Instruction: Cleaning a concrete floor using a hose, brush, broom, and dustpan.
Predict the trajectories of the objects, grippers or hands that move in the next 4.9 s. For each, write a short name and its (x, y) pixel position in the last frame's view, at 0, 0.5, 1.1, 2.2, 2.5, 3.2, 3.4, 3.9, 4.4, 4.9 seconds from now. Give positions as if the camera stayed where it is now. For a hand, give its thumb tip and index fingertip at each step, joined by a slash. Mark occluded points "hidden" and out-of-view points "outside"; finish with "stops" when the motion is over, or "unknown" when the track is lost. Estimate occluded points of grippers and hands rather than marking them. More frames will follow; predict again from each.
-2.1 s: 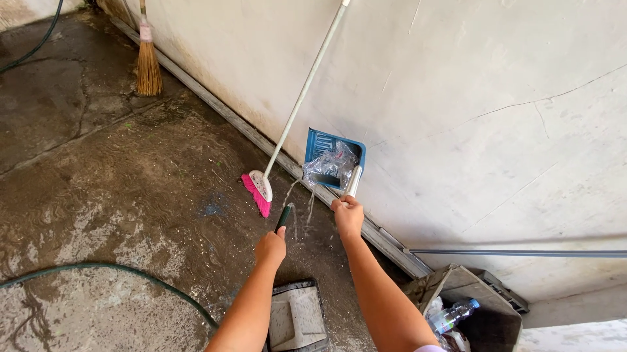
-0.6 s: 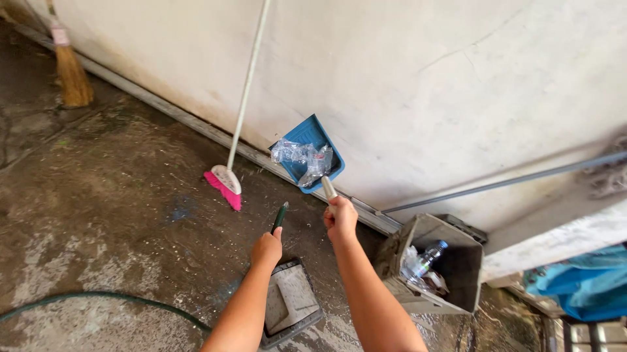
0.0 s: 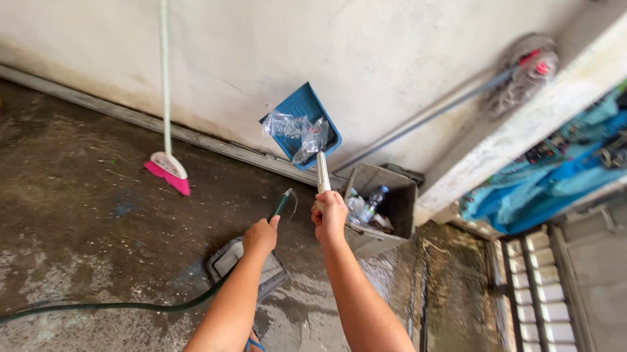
green garden hose: (279, 206) (315, 220) (334, 225) (234, 205) (190, 210) (180, 209) (184, 210) (184, 219) (179, 237) (187, 239)
blue dustpan with white handle: (304, 127) (392, 150) (393, 183) (287, 151) (282, 169) (275, 198) (278, 195) (278, 195) (265, 193) (265, 193)
crumpled clear plastic packaging: (297, 132) (380, 153) (358, 203) (369, 202) stops
gray swing-top trash bin lid: (245, 268) (245, 268) (245, 268) (245, 268) (245, 268) (245, 268) (245, 268) (245, 268) (245, 268) (202, 222)
left hand: (275, 214)/(266, 227) (313, 226)/(302, 236) (333, 232)/(321, 240) (234, 215)/(233, 230) (190, 216)/(194, 233) (182, 213)/(189, 231) (187, 214)/(193, 231) (187, 224)/(194, 239) (182, 241)/(192, 257) (189, 242)/(202, 253)
right hand: (321, 195)/(323, 197) (379, 226)/(378, 229) (362, 236)/(366, 235) (313, 205)/(313, 206) (298, 209)/(298, 212) (295, 177)/(298, 183) (303, 172)/(306, 180) (332, 179)/(351, 177) (257, 224)/(255, 224) (238, 239)/(250, 235)

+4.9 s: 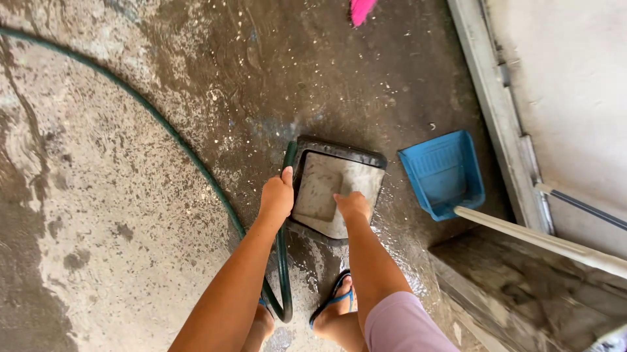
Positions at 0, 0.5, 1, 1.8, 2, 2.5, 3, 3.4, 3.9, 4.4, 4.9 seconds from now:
green garden hose: (289, 158) (324, 193) (324, 212) outside outside (275, 331) outside outside outside outside outside
gray swing-top trash bin lid: (335, 191) (348, 161) (349, 128) (485, 234) (604, 281) outside outside outside outside outside outside
left hand: (289, 168)/(289, 191) (317, 204)/(307, 227) (311, 239)/(295, 257) outside outside outside outside outside outside outside outside
right hand: (334, 195)/(349, 201) (343, 169)/(359, 173) (361, 140)/(385, 152) (504, 275)/(501, 277) outside outside unknown

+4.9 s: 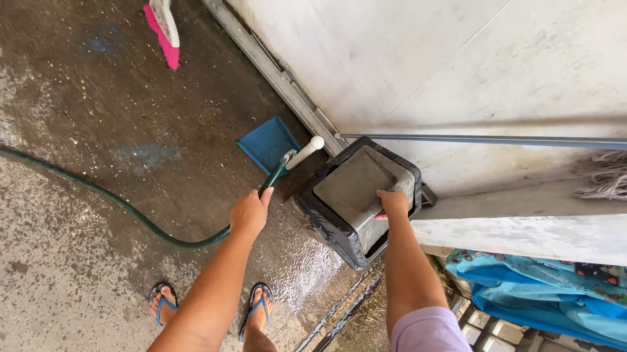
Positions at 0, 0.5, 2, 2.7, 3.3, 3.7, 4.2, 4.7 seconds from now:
green garden hose: (273, 177) (271, 180) (190, 170) (79, 172) (64, 131) (51, 150) (81, 164) (55, 192)
gray swing-top trash bin lid: (361, 196) (368, 195) (369, 185) stops
left hand: (269, 188)/(258, 203) (266, 190)/(255, 205) (172, 171)/(200, 198) (58, 114)/(106, 129) (67, 148)/(90, 179) (52, 158)/(80, 188) (30, 146)/(76, 154) (65, 211)/(70, 223)
right hand: (378, 190)/(383, 201) (388, 179)/(392, 190) (191, 120)/(174, 132) (66, 144)/(67, 151) (55, 63)/(50, 86) (31, 86)/(27, 105) (58, 106)/(71, 123) (62, 121)/(52, 131)

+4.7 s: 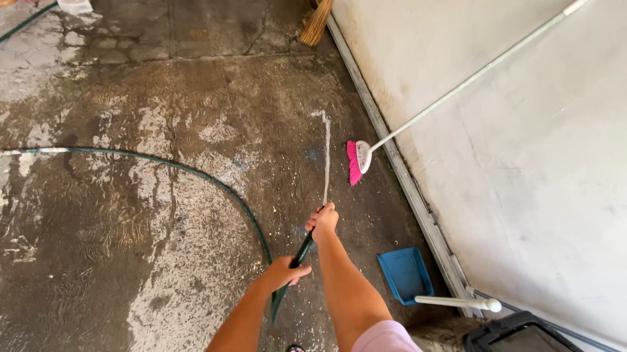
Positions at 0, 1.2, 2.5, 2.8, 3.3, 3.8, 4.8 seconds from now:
green garden hose: (304, 249) (200, 258) (231, 290) (228, 293) (185, 288) (165, 283) (148, 289)
left hand: (308, 266)/(299, 274) (173, 212)/(194, 245) (224, 245)/(226, 281) (219, 250)/(224, 288) (173, 242)/(177, 279) (153, 233)/(147, 272) (144, 232)/(133, 270)
right hand: (326, 207)/(321, 211) (214, 199)/(212, 209) (256, 226)/(251, 234) (250, 231)/(243, 241) (214, 224)/(204, 235) (202, 222)/(194, 231) (197, 223)/(188, 233)

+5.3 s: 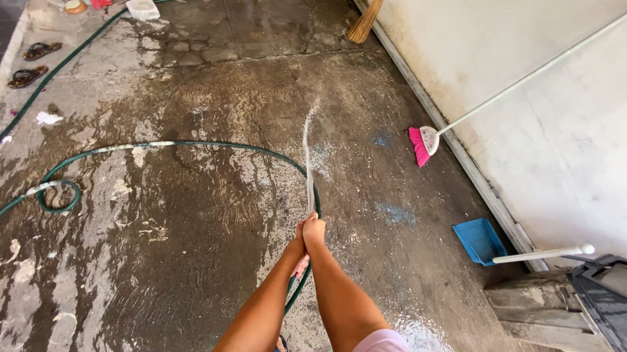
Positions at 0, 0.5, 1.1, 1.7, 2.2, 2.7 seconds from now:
green garden hose: (305, 271) (321, 264) (348, 277) (363, 295) (362, 292) (360, 274)
left hand: (300, 221)/(303, 254) (326, 239)/(319, 272) (353, 253)/(346, 288) (366, 269)/(364, 308) (363, 270)/(364, 310) (368, 256)/(357, 299)
right hand: (315, 213)/(306, 223) (342, 236)/(328, 241) (366, 245)/(350, 251) (375, 257)/(359, 264) (372, 254)/(357, 262) (374, 240)/(359, 246)

